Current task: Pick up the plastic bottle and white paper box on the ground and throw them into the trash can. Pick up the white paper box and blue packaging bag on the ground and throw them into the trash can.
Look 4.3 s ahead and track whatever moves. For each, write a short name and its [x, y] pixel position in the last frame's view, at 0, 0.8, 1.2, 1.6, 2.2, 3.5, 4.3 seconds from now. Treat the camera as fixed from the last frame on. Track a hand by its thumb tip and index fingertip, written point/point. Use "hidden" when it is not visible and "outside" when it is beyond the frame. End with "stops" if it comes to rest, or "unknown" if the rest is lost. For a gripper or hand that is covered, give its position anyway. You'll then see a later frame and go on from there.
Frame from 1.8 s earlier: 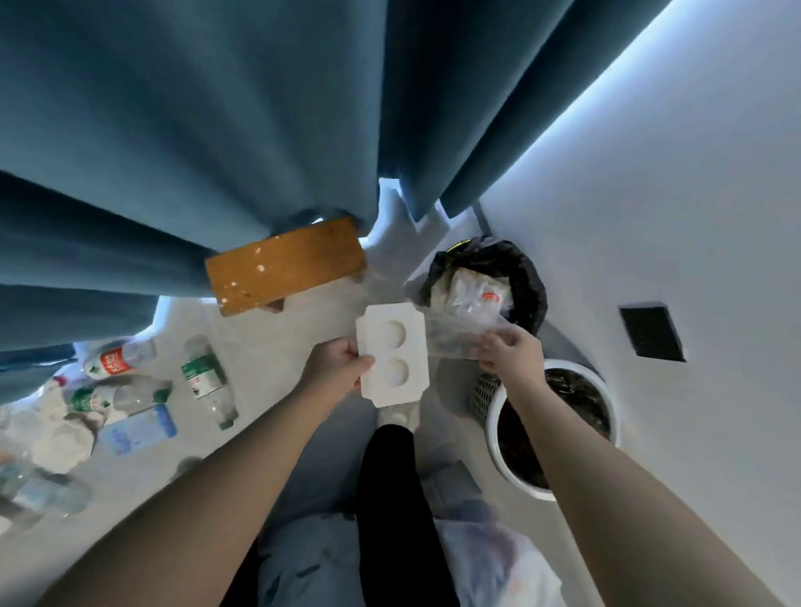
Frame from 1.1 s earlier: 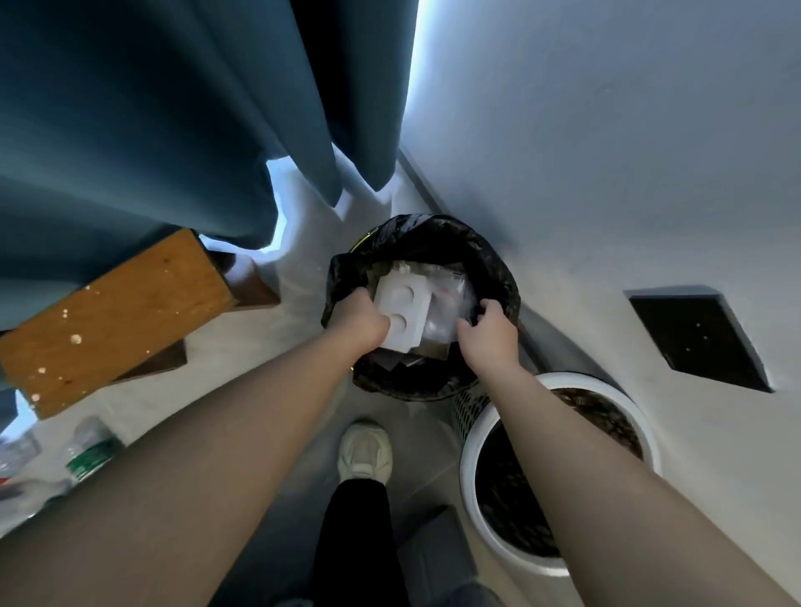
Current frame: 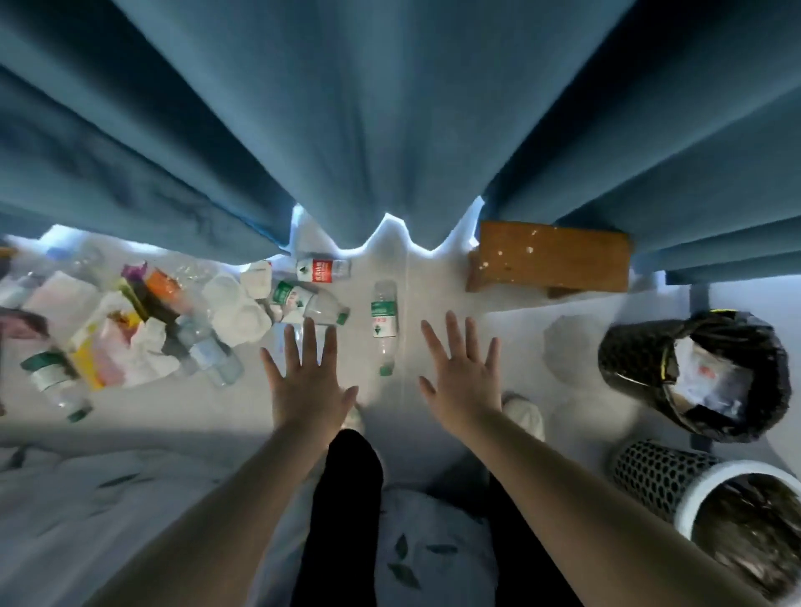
white two-cup molded tray: [233, 307] [233, 307] [233, 307] [238, 321] [222, 317] [543, 486] outside
blue packaging bag: [299, 340] [299, 340] [299, 340] [290, 345] [311, 349] outside outside
left hand: [358, 377]/[330, 319] [209, 389]/[198, 342] [226, 337]/[244, 297] [215, 327]/[239, 296] [238, 346]/[258, 308] [451, 543]/[518, 540] outside
right hand: [415, 370]/[426, 317] [284, 371]/[278, 343] [303, 361]/[297, 324] [300, 349]/[302, 328] [320, 348]/[325, 346] outside outside

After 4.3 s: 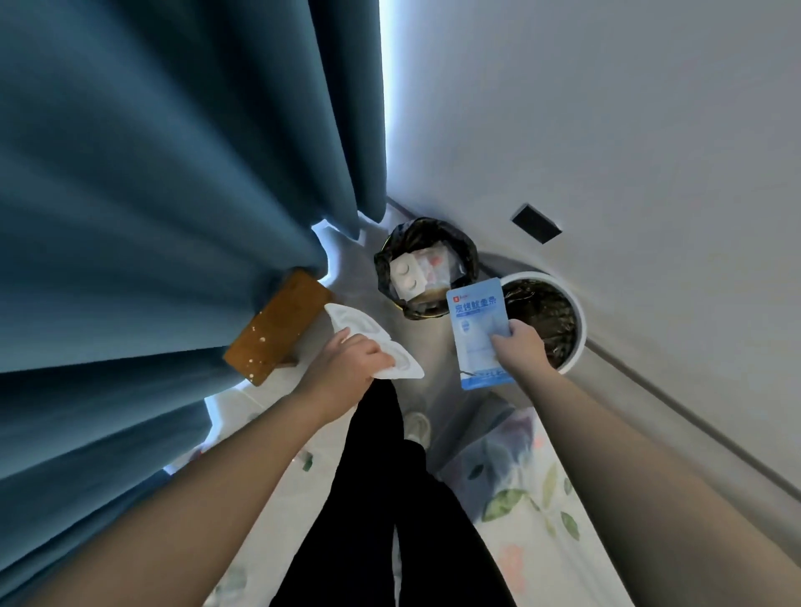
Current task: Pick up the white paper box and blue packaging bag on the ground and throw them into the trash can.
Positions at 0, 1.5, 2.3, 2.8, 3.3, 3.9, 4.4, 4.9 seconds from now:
white two-cup molded tray: [376, 339] [410, 269] [405, 271] [403, 274] [405, 279] stops
blue packaging bag: [481, 333] [434, 256] [432, 260] [432, 262] [429, 258] [429, 260] stops
left hand: [363, 374]/[386, 366] [390, 270]/[393, 264] [358, 271]/[361, 276] [385, 242]/[379, 240] [358, 257]/[357, 264] [390, 306]/[385, 311] [360, 271]/[353, 258] [378, 266]/[357, 253]
right hand: [497, 336]/[490, 335] [425, 282]/[420, 260] [412, 288]/[408, 268] [410, 286]/[403, 272] [409, 288]/[405, 276] [414, 289]/[410, 273] [417, 289]/[409, 266] [420, 280]/[419, 259]

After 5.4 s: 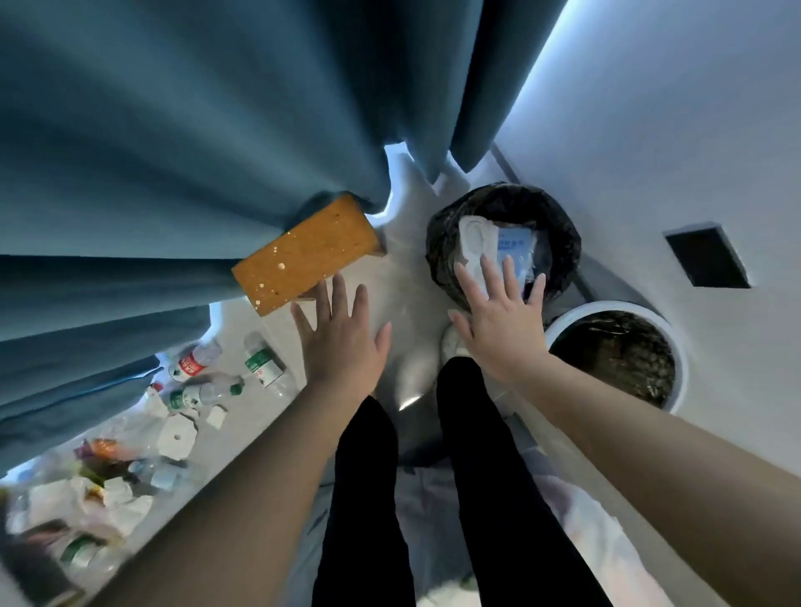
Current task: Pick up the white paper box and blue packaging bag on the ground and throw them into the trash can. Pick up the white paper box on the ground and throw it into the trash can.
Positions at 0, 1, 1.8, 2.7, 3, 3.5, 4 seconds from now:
white paper card with one hole: [176, 437] [176, 437] [176, 437] [187, 436] [168, 453] [0, 595] outside
small white paper box piece: [217, 417] [217, 417] [217, 417] [204, 423] [199, 425] [58, 518] outside
left hand: [385, 319]/[362, 282] [37, 602]/[24, 584] [161, 476]/[130, 463] [183, 442]/[167, 437] [158, 456]/[154, 450] outside outside
right hand: [453, 306]/[460, 260] [85, 544]/[61, 504] [196, 452]/[172, 439] [192, 418]/[179, 412] [188, 425]/[185, 422] [32, 527]/[35, 512] outside

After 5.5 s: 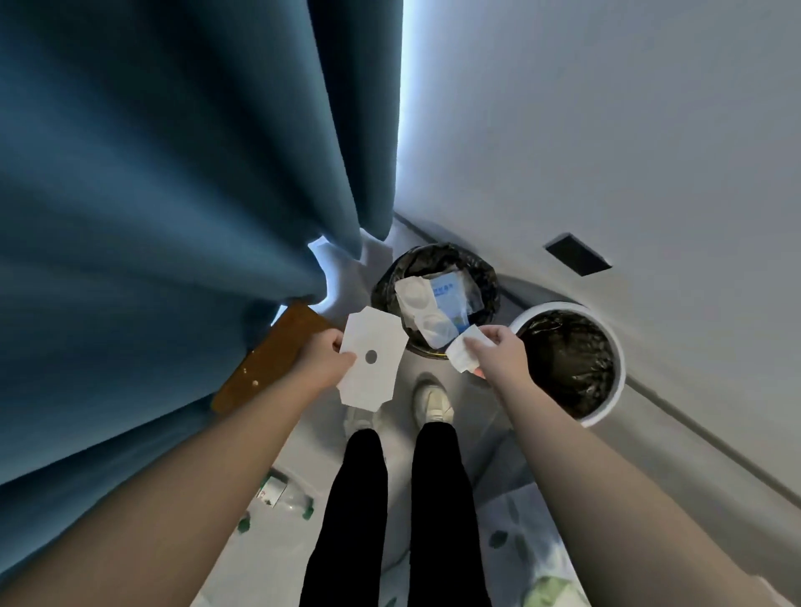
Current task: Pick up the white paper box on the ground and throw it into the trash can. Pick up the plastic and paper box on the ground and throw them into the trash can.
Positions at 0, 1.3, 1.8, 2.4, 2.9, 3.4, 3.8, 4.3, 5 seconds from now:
white paper card with one hole: [372, 357] [431, 297] stops
small white paper box piece: [468, 349] [461, 301] stops
white folded paper box: [164, 571] [164, 571] [164, 571] [164, 571] [164, 571] [164, 571] [164, 571] [163, 581] outside
left hand: [351, 354]/[351, 352] [369, 366]/[343, 324] outside outside outside outside outside outside outside
right hand: [467, 336]/[473, 331] [454, 334]/[455, 294] [303, 546]/[250, 466] outside outside outside outside [171, 578]/[141, 581] outside

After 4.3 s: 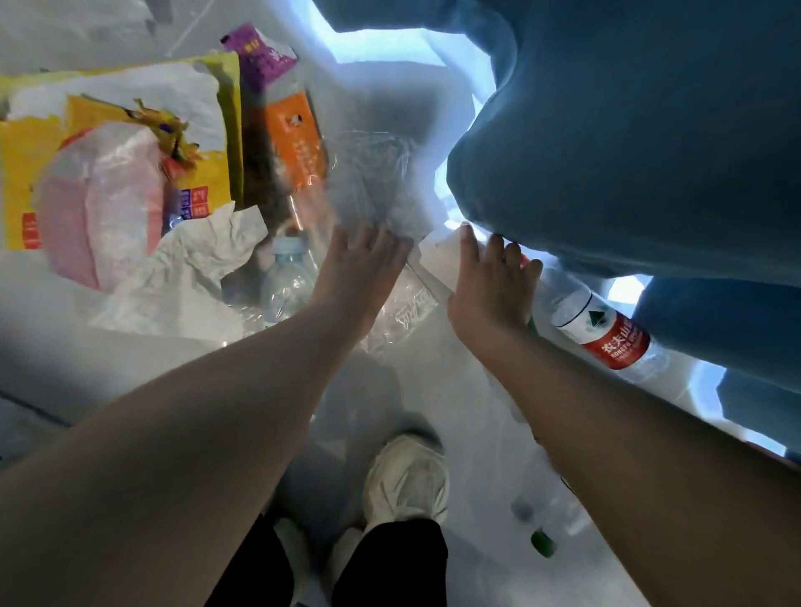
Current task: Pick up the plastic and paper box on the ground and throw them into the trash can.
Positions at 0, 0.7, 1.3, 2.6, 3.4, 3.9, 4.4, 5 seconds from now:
white folded paper box: [451, 257] [470, 298] hidden hidden outside outside outside outside
clear plastic wrapper with white print: [398, 300] [347, 377] hidden hidden outside outside outside outside
left hand: [364, 291]/[400, 230] [238, 360]/[278, 345] unknown
right hand: [466, 286]/[470, 219] [513, 352]/[489, 248] unknown

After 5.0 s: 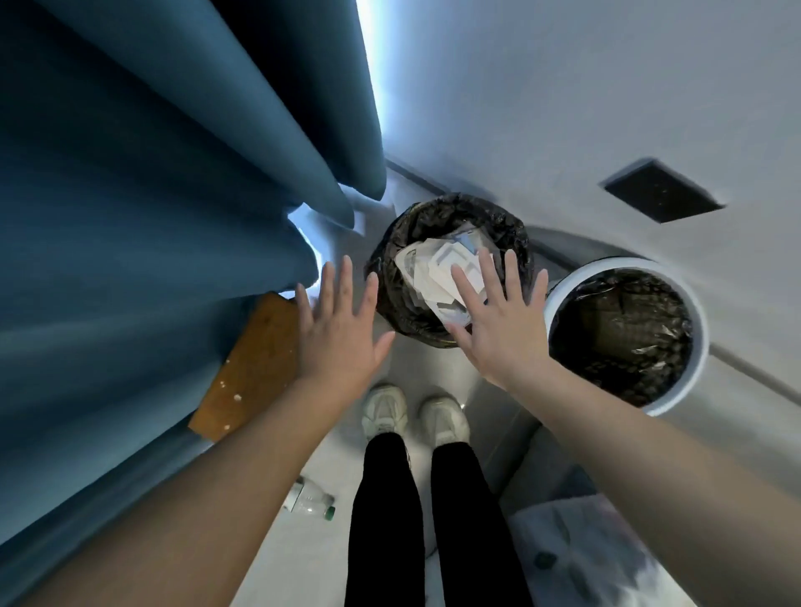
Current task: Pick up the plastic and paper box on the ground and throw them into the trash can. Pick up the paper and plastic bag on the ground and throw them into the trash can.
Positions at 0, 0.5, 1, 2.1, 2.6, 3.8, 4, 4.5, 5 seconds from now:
left hand: [393, 324]/[371, 264] outside unknown
right hand: [447, 318]/[458, 264] outside/[330, 548] unknown

